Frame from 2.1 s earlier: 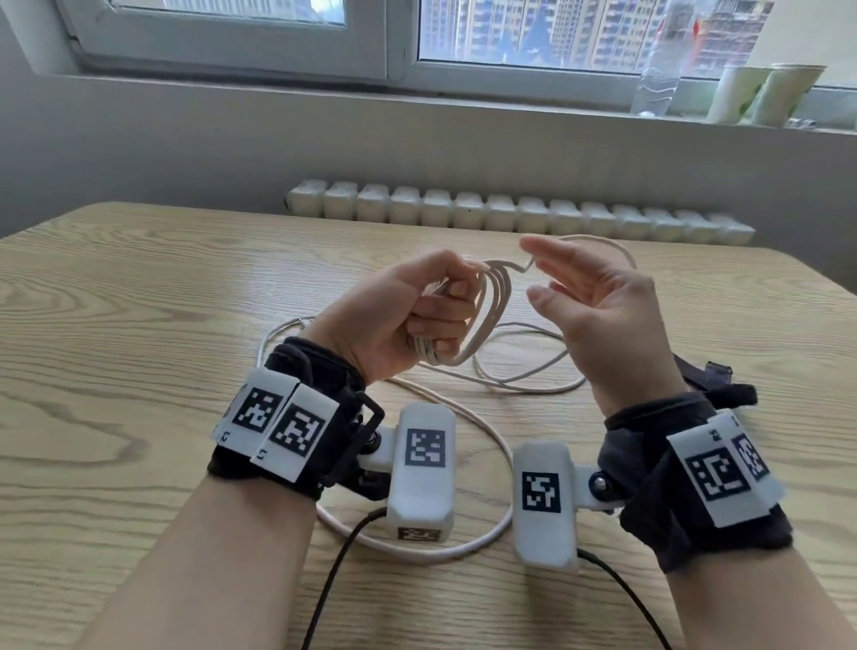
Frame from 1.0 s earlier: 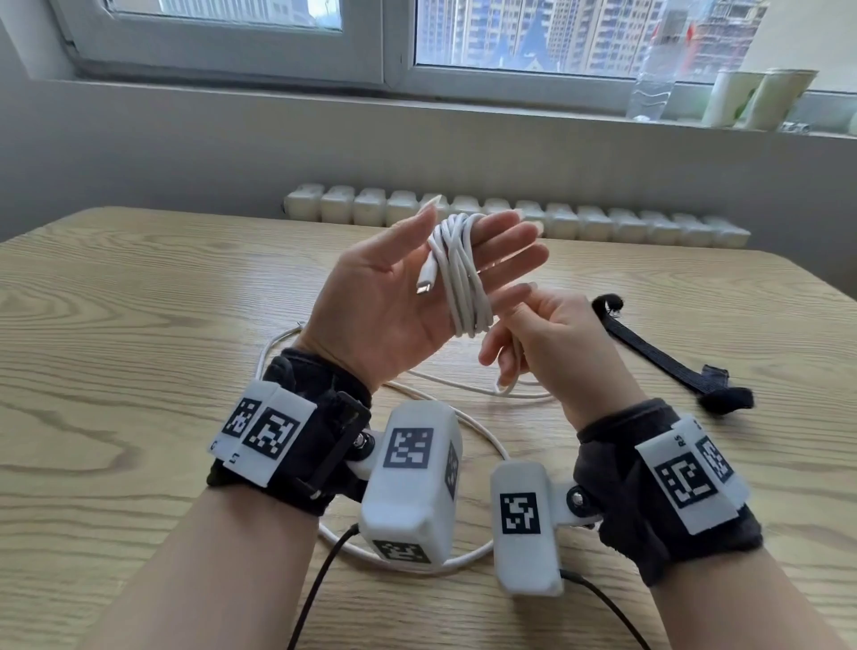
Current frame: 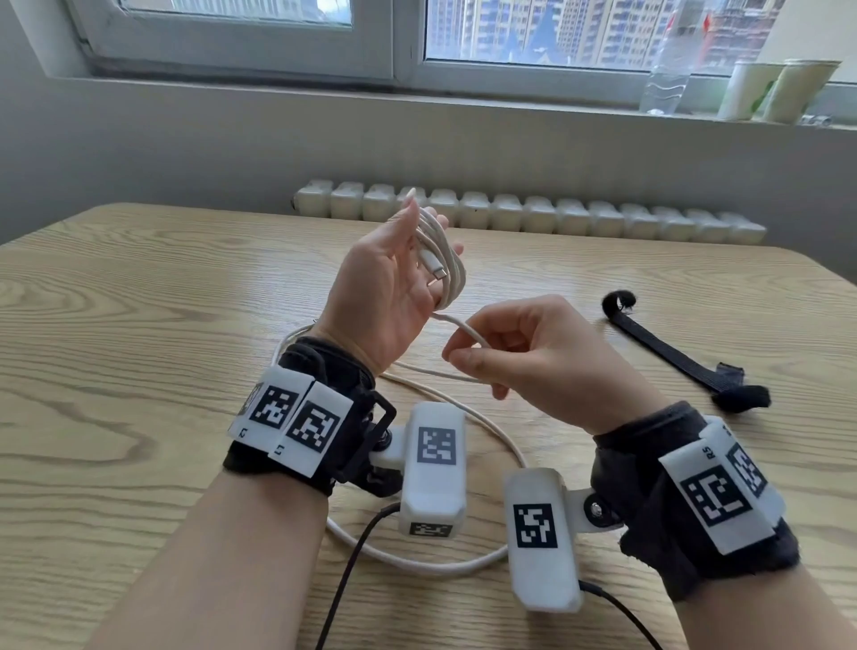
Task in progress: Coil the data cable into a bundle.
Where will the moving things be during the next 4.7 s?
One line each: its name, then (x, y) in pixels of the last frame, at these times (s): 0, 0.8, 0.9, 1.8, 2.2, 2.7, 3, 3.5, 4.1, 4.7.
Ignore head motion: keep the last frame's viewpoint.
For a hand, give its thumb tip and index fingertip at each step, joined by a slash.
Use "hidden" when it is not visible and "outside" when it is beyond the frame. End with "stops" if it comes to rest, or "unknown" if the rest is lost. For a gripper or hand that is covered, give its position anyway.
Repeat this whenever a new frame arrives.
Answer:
white data cable: (443, 263) (464, 297) (469, 280) (434, 258) (489, 303) (484, 297) (496, 302) (418, 275) (419, 264) (459, 277)
left hand: (413, 201)/(454, 216) (497, 241)/(506, 295) (517, 280)/(513, 312) (408, 207)/(403, 225) (482, 258)/(493, 276) (472, 263)/(477, 277) (485, 267)/(486, 289) (392, 219)/(388, 230) (405, 202)/(430, 186) (452, 209)/(476, 239)
right hand: (450, 358)/(447, 360) (509, 307)/(515, 298) (513, 302)/(525, 293) (555, 333)/(549, 305) (537, 287)/(530, 289) (587, 262)/(586, 263) (616, 239)/(591, 242) (604, 243)/(564, 234) (497, 354)/(484, 352) (491, 339)/(483, 326)

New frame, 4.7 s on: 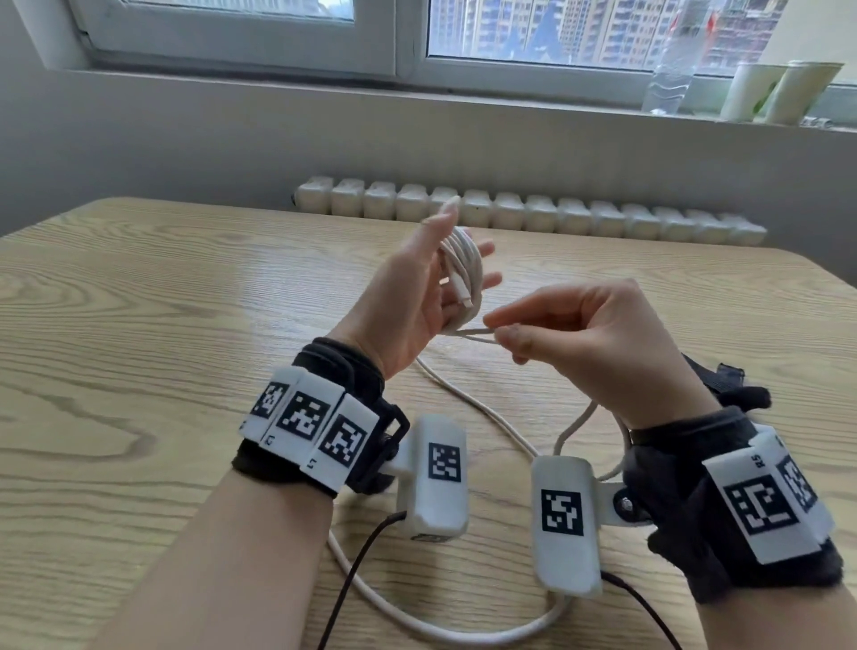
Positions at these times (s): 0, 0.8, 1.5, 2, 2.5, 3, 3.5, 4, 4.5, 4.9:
white data cable: (462, 275) (465, 266) (450, 261) (387, 255) (476, 274) (453, 276) (471, 290) (447, 291) (503, 314) (465, 261)
left hand: (456, 205)/(479, 236) (502, 282)/(489, 306) (488, 270)/(487, 286) (375, 206)/(383, 211) (497, 256)/(505, 274) (461, 228)/(472, 245) (477, 250)/(488, 268) (450, 239)/(460, 254) (505, 260)/(520, 283) (451, 210)/(513, 204)
right hand: (493, 337)/(485, 324) (614, 247)/(597, 250) (528, 288)/(529, 291) (589, 297)/(582, 310) (559, 300)/(573, 272) (539, 287)/(528, 289) (617, 249)/(597, 246) (567, 292)/(558, 313) (614, 265)/(584, 274) (499, 316)/(492, 359)

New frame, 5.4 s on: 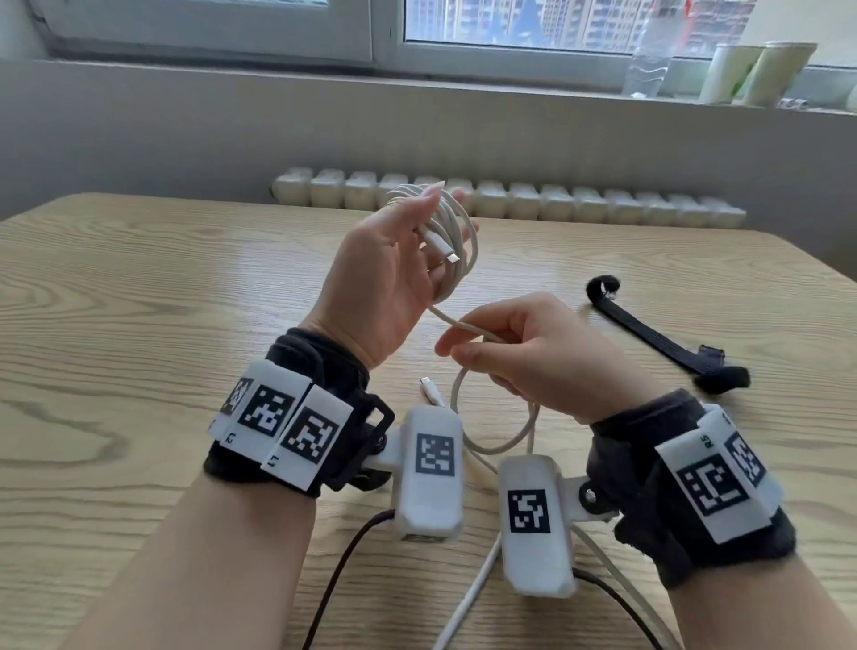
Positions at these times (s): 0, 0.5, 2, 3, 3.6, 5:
white data cable: (447, 244) (426, 250) (429, 263) (401, 243) (418, 253) (449, 295)
left hand: (439, 200)/(466, 206) (464, 207)/(472, 237) (449, 275)/(441, 307) (438, 263)/(421, 275) (459, 257)/(448, 295) (467, 259)/(456, 290)
right hand: (453, 346)/(437, 353) (479, 324)/(465, 312) (482, 274)/(471, 291) (574, 279)/(574, 259) (541, 265)/(525, 230) (490, 251)/(484, 226)

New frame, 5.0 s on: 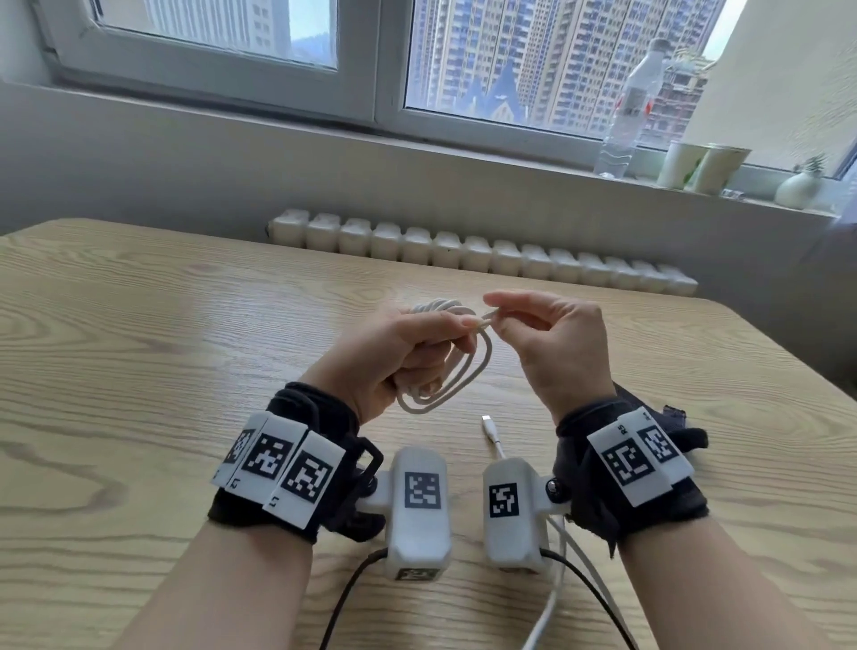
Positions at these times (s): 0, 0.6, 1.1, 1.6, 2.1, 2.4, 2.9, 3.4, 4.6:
white data cable: (453, 355) (430, 334) (431, 332) (440, 305) (393, 297) (422, 305) (447, 343) (442, 361) (425, 300)
left hand: (473, 327)/(463, 354) (413, 272)/(418, 293) (412, 275)/(410, 300) (420, 260)/(431, 262) (390, 250)/(406, 236) (412, 254)/(423, 254) (459, 283)/(484, 327) (475, 330)/(461, 362) (407, 246)/(443, 248)
right hand: (489, 316)/(485, 294) (503, 334)/(490, 321) (483, 335)/(492, 337) (497, 332)/(485, 345) (432, 356)/(412, 366) (429, 362)/(419, 376) (477, 356)/(472, 342) (523, 314)/(531, 292) (443, 397)/(422, 349)

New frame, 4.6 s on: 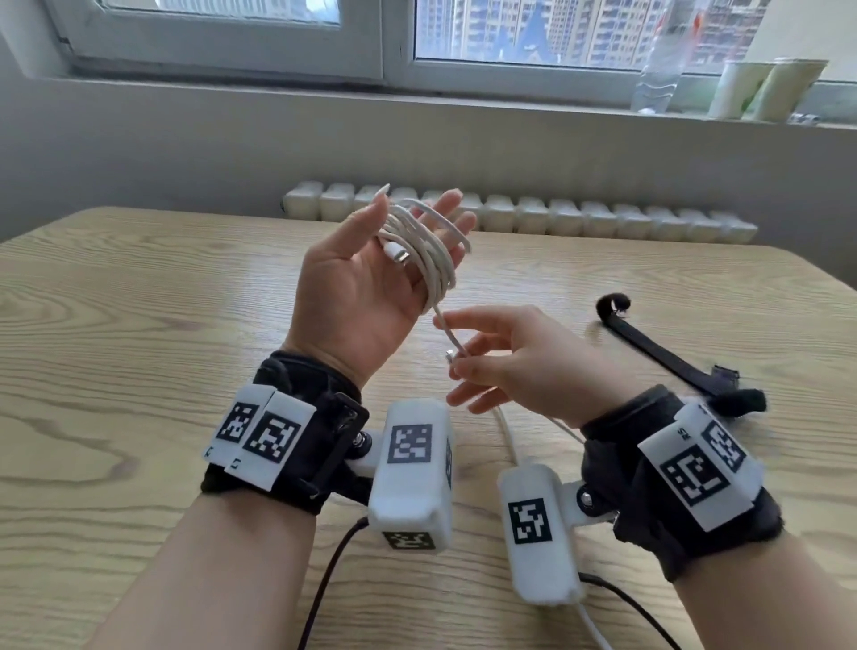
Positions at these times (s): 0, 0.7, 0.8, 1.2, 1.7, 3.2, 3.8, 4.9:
white data cable: (427, 257) (430, 265) (434, 275) (461, 274) (428, 269) (500, 319) (454, 274) (457, 311)
left hand: (397, 195)/(445, 198) (444, 251)/(445, 233) (454, 251)/(448, 244) (459, 243)/(490, 213) (427, 226)/(436, 220) (492, 264)/(498, 306) (423, 199)/(490, 213) (464, 254)/(501, 286)
right hand: (453, 363)/(431, 313) (499, 269)/(472, 236) (494, 275)/(465, 257) (483, 294)/(462, 292) (454, 339)/(437, 327) (527, 266)/(536, 272) (476, 340)/(463, 317) (490, 325)/(475, 315)

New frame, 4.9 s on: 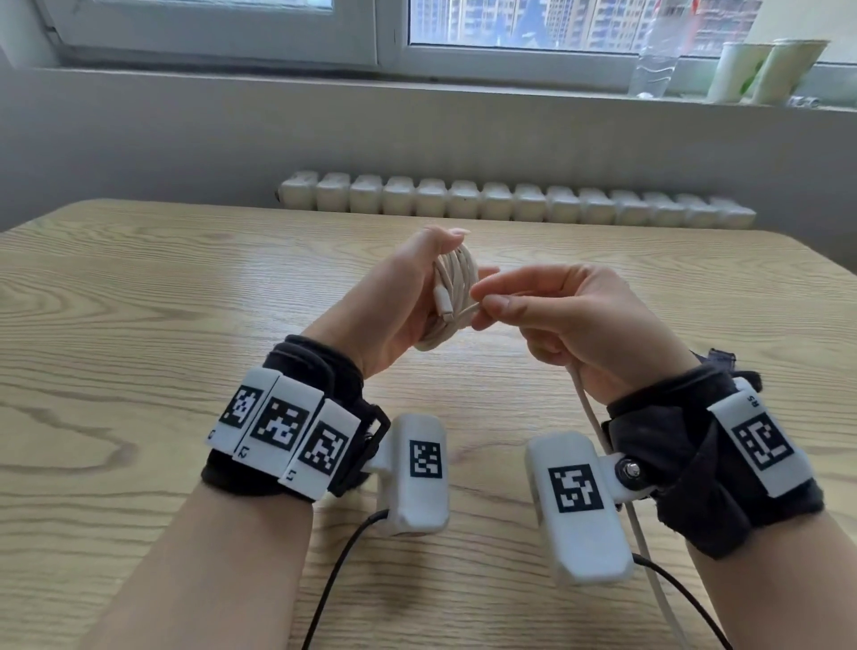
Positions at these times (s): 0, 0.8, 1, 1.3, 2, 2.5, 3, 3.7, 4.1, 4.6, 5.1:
white data cable: (453, 295) (468, 329) (471, 323) (470, 292) (451, 262) (443, 267) (468, 295) (487, 325) (492, 316) (488, 308) (517, 307)
left hand: (459, 236)/(497, 269) (501, 269)/(497, 348) (491, 257)/(496, 336) (448, 218)/(491, 270) (415, 172)/(484, 219) (461, 199)/(476, 220) (468, 208)/(524, 308) (512, 350)/(526, 332) (499, 302)/(512, 288) (482, 289)/(483, 277) (507, 236)/(516, 280)
right hand: (486, 307)/(471, 298) (514, 280)/(518, 273) (528, 270)/(529, 265) (529, 272)/(527, 274) (467, 339)/(462, 338) (465, 343)/(459, 334) (477, 311)/(486, 300) (489, 310)/(474, 254) (515, 270)/(481, 290) (502, 290)/(458, 296) (504, 291)/(521, 300)

